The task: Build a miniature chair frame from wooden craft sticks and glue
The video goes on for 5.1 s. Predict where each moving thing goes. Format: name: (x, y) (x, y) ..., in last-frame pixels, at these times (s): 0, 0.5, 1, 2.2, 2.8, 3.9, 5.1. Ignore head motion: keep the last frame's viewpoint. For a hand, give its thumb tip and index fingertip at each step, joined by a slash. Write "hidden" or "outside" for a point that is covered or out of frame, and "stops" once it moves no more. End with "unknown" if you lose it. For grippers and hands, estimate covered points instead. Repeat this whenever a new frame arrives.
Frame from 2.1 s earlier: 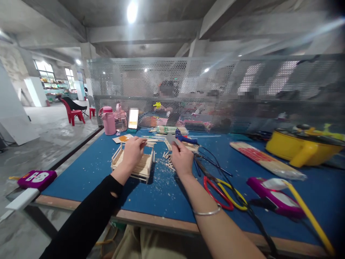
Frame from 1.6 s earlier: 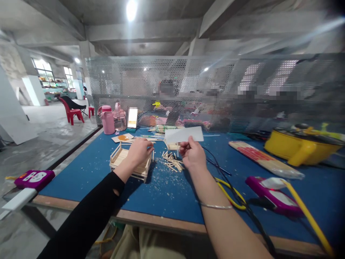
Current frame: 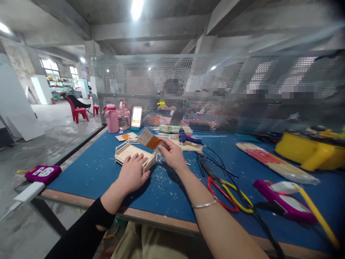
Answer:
white and orange sandpaper card: (151, 140) (152, 138) (157, 141) (158, 142) (154, 140) (159, 145) (163, 141)
left hand: (148, 171)/(149, 160) (148, 171)/(149, 159) (148, 171)/(149, 160) (148, 171)/(148, 159) (149, 171)/(149, 159) (158, 173)/(151, 160) (143, 157)/(144, 160)
right hand: (159, 146)/(156, 138) (160, 146)/(158, 140) (161, 146)/(160, 141) (156, 149)/(159, 148) (156, 149)/(157, 147) (156, 150)/(156, 146) (162, 147)/(164, 146)

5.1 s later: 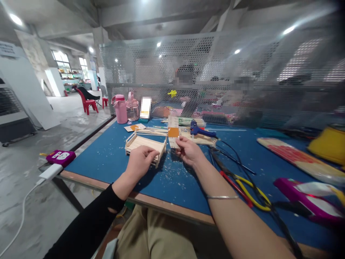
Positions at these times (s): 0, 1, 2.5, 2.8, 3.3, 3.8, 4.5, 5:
wooden stick chair frame: (146, 148) (157, 153) (158, 153) (157, 154) (159, 149) (160, 147) (153, 150) (152, 148)
white and orange sandpaper card: (174, 132) (176, 129) (175, 129) (175, 130) (179, 129) (183, 127) (192, 127) (194, 125)
left hand: (152, 148)/(153, 151) (140, 155)/(145, 155) (133, 142)/(136, 139) (131, 145)/(134, 146) (144, 159)/(145, 159) (146, 154)/(144, 154) (161, 148)/(157, 142) (165, 146)/(161, 138)
right hand: (172, 139)/(174, 138) (172, 138)/(174, 135) (171, 138)/(173, 135) (171, 138)/(173, 135) (175, 138)/(179, 137) (177, 135)/(181, 135) (188, 135)/(193, 134) (189, 134)/(194, 133)

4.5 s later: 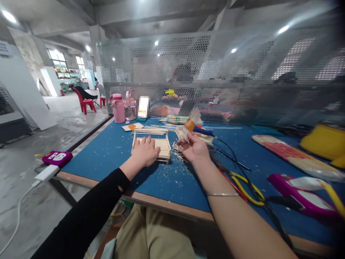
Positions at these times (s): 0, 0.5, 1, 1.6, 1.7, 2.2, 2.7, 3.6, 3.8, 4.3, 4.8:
wooden stick chair frame: (151, 149) (151, 146) (152, 148) (152, 148) (152, 148) (150, 147) (151, 147) (154, 142) (150, 141) (145, 140) (143, 142)
white and orange sandpaper card: (190, 125) (191, 123) (189, 125) (190, 126) (189, 126) (187, 127) (186, 128) (182, 127) (180, 126) (171, 131) (170, 131)
left hand: (159, 146)/(155, 140) (163, 145)/(159, 137) (164, 145)/(160, 137) (139, 132)/(138, 126) (149, 149)/(154, 144) (161, 148)/(159, 141) (165, 162)/(164, 155) (140, 149)/(135, 142) (135, 142)/(131, 141) (157, 142)/(157, 147) (163, 148)/(162, 149)
right hand: (186, 133)/(191, 132) (187, 132)/(192, 131) (185, 133)/(190, 133) (187, 133)/(189, 132) (186, 133)/(189, 133) (184, 133)/(187, 133) (184, 133)/(187, 134) (179, 135)/(180, 133) (178, 135)/(180, 132) (169, 138)/(171, 135) (168, 138)/(170, 134)

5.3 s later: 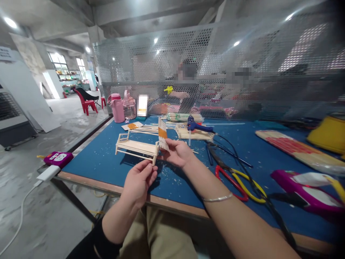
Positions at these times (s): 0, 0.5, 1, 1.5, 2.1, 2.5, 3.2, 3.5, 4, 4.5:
wooden stick chair frame: (137, 148) (146, 148) (146, 149) (146, 148) (147, 148) (147, 148) (147, 149) (147, 149) (151, 150) (155, 148)
white and orange sandpaper card: (163, 134) (167, 132) (175, 131) (180, 131) (178, 131) (181, 131) (181, 130) (173, 132) (173, 109) (140, 115)
left hand: (154, 164)/(152, 162) (156, 170)/(157, 166) (159, 157)/(159, 147) (160, 149)/(159, 144) (162, 147)/(159, 138) (162, 147)/(159, 139) (154, 137)/(153, 125) (124, 133)/(123, 131) (142, 138)/(140, 142) (143, 133)/(142, 142)
right hand: (163, 140)/(160, 139) (168, 136)/(170, 133) (175, 135)/(175, 133) (180, 134)/(180, 132) (179, 136)/(179, 134) (180, 136)/(180, 134) (180, 136)/(179, 133) (173, 138)/(170, 135) (177, 119)/(177, 119) (146, 119)/(144, 121)

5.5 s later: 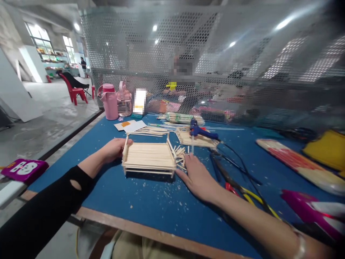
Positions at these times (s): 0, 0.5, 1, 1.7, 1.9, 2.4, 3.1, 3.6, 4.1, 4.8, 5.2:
wooden stick chair frame: (149, 157) (148, 155) (141, 147) (144, 145) (146, 143) (146, 145) (140, 146) (139, 150) (143, 154) (145, 156) (145, 156)
white and orange sandpaper card: (135, 127) (135, 127) (135, 127) (135, 127) (135, 127) (135, 127) (135, 127) (135, 127) (136, 126) (178, 166) (179, 165)
left hand: (134, 142)/(134, 146) (132, 141)/(131, 145) (134, 164)/(135, 163) (135, 153)/(131, 145) (137, 154)/(133, 143) (136, 158)/(132, 147) (126, 157)/(125, 147) (123, 169)/(127, 160) (131, 129)/(129, 126) (173, 171)/(165, 175) (142, 172)/(148, 170)
right hand: (175, 170)/(182, 157) (172, 160)/(169, 157) (147, 132)/(146, 131) (162, 149)/(159, 140) (163, 147)/(163, 138) (163, 140)/(160, 142) (155, 149)/(153, 148) (153, 166)/(153, 163) (158, 171)/(161, 171) (185, 160)/(166, 136) (166, 160)/(165, 149)

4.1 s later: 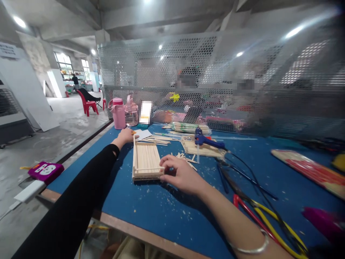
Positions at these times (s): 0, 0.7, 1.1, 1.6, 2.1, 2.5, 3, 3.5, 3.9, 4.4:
wooden stick chair frame: (147, 160) (148, 161) (148, 161) (137, 153) (133, 152) (130, 155) (137, 159) (144, 169) (149, 160) (154, 158)
white and orange sandpaper card: (142, 135) (179, 171) (183, 172) (176, 179) (181, 173) (170, 161) (168, 173) (180, 186) (172, 169) (183, 163)
left hand: (138, 137)/(135, 135) (174, 175)/(167, 179) (146, 178)/(151, 176) (164, 171)/(142, 156) (146, 163)/(142, 161) (144, 165)/(147, 163) (143, 158)/(148, 177) (160, 173)/(169, 170) (164, 189)/(165, 182) (149, 169)/(159, 147)
right hand: (162, 177)/(164, 177) (180, 162)/(166, 142) (169, 166)/(168, 156) (166, 168)/(157, 158) (171, 160)/(171, 154) (163, 171)/(163, 159) (161, 167)/(161, 160) (159, 164)/(157, 160) (157, 158)/(158, 156) (170, 154)/(168, 147)

